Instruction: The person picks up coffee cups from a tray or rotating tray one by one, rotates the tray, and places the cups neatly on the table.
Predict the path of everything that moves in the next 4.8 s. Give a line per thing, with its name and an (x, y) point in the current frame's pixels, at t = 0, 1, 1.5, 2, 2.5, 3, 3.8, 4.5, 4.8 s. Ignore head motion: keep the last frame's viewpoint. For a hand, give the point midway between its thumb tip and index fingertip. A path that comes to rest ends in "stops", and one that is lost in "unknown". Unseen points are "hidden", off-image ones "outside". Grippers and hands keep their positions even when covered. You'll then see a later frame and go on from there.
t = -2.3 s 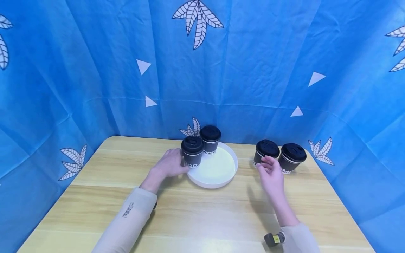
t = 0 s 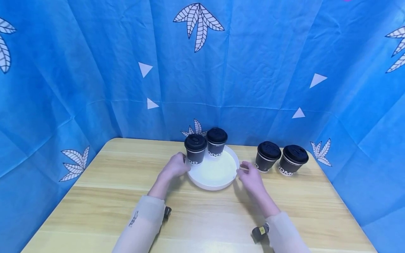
black lidded coffee cup: (216, 142) (221, 143) (223, 144) (225, 146) (226, 147) (228, 149) (230, 151) (231, 153) (231, 154)
black lidded coffee cup: (196, 149) (198, 146) (200, 144) (202, 143) (204, 142) (206, 141) (209, 141) (212, 141) (213, 141)
left hand: (184, 166) (184, 156) (184, 162) (184, 161) (185, 157) (184, 157) (183, 161) (184, 157) (185, 156)

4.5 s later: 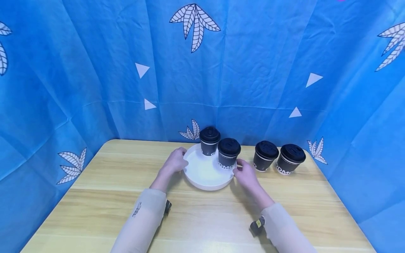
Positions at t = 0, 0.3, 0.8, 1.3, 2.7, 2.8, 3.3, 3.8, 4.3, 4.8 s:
right hand: (234, 165) (234, 166) (233, 168) (234, 162) (227, 157) stops

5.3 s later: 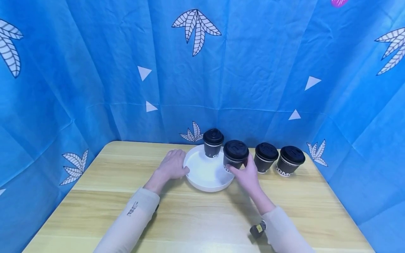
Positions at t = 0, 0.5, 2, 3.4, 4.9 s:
black lidded coffee cup: (235, 156) (240, 159) (255, 167) (274, 175) (295, 179)
right hand: (232, 158) (237, 160) (252, 169) (270, 177) (293, 180)

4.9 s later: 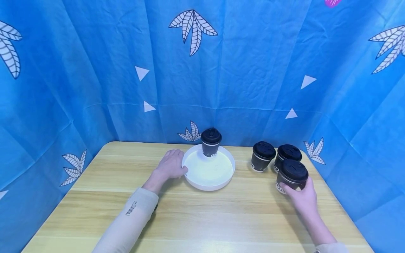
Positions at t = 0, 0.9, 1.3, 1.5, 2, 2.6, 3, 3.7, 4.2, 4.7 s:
right hand: (290, 179) (297, 182) (298, 182) (298, 182) (305, 173) (300, 158) (282, 152) (251, 150) (239, 154) (233, 162)

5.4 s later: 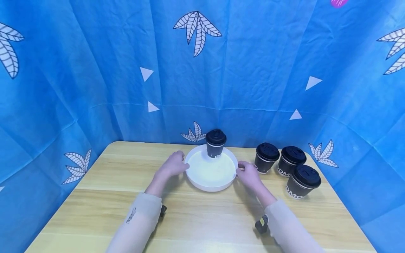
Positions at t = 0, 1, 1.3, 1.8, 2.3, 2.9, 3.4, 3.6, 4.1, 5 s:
black lidded coffee cup: (216, 143) (219, 144) (220, 145) (222, 146) (224, 147) (225, 148) (227, 149) (227, 150) (228, 152) (230, 154)

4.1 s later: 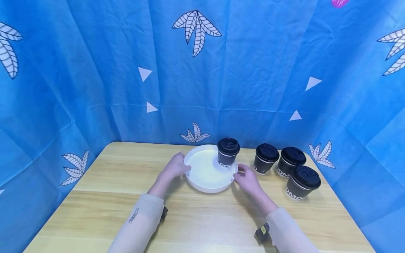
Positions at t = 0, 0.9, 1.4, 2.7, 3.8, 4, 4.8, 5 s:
right hand: (234, 170) (234, 170) (234, 171) (235, 161) (230, 157) stops

